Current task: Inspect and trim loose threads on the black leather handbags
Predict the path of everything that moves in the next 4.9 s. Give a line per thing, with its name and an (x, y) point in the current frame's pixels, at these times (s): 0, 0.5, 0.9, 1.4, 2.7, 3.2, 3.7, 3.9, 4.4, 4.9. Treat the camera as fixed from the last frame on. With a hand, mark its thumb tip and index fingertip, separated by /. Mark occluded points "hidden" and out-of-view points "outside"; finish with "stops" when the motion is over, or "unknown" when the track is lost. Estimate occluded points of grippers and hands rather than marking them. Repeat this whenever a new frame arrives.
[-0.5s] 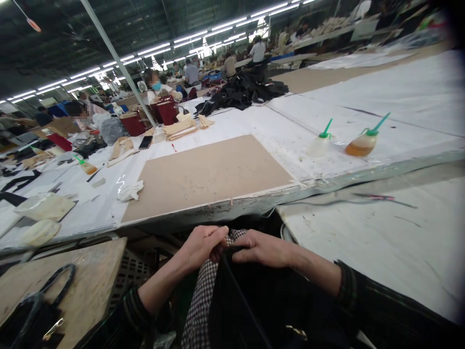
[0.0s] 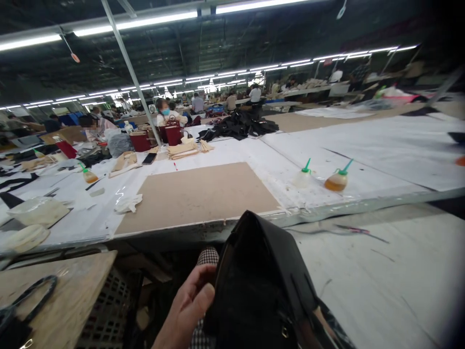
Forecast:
black leather handbag: (258, 286) (230, 296) (220, 318) (195, 314) (197, 324) (203, 307) (217, 298) (219, 298) (226, 296) (220, 299)
left hand: (214, 282)/(219, 269) (205, 327)/(203, 323) (198, 339)/(204, 328) (173, 302)/(177, 305) (163, 313)/(171, 319) (202, 273)/(200, 276) (210, 275)/(215, 269) (212, 275)/(217, 269) (226, 264)/(223, 274) (229, 275)/(229, 272)

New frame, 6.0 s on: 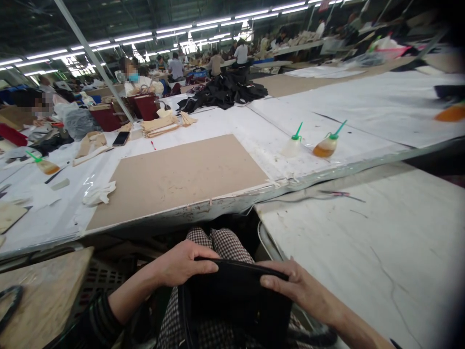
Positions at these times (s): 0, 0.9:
right hand: (263, 280)/(247, 270) (231, 263)/(241, 274)

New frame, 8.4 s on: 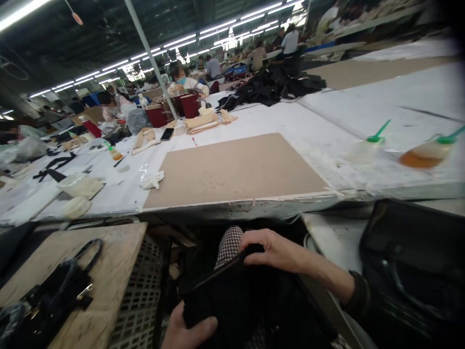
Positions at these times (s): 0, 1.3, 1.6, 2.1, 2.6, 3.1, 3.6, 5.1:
black leather handbag: (243, 305) (235, 298) (242, 293) (242, 289) (245, 288) (254, 282) (261, 283) (261, 287)
right hand: (245, 263)/(240, 255) (246, 253)/(252, 256) (244, 250)/(249, 254) (246, 249)/(250, 252) (247, 248)/(251, 252) (259, 250)/(266, 253) (268, 247)/(268, 251) (270, 250)/(274, 255)

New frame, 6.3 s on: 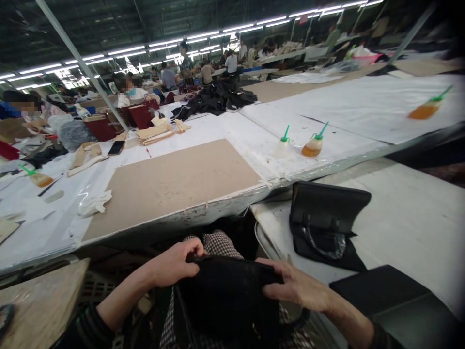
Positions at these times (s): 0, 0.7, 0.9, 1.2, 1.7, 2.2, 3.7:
black leather handbag: (227, 301) (233, 297) (231, 301) (233, 302) (224, 293) (226, 298) (217, 295)
left hand: (198, 269)/(203, 261) (211, 262)/(216, 268) (210, 264)/(214, 270) (212, 265)/(215, 268) (200, 261)/(203, 263) (201, 260)/(203, 267) (191, 257)/(196, 260)
right hand: (265, 289)/(256, 282) (253, 269)/(251, 279) (251, 271)/(251, 283) (228, 274)/(243, 283) (216, 264)/(217, 270) (212, 261)/(220, 268) (208, 255)/(210, 259)

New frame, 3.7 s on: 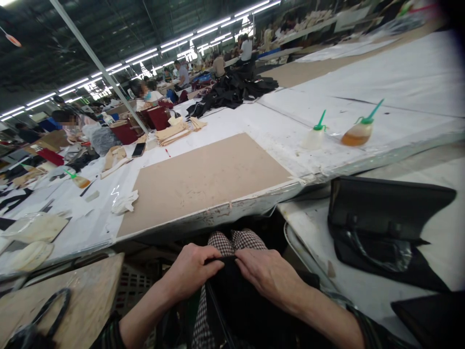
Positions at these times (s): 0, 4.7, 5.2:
black leather handbag: (254, 308) hidden (234, 336)

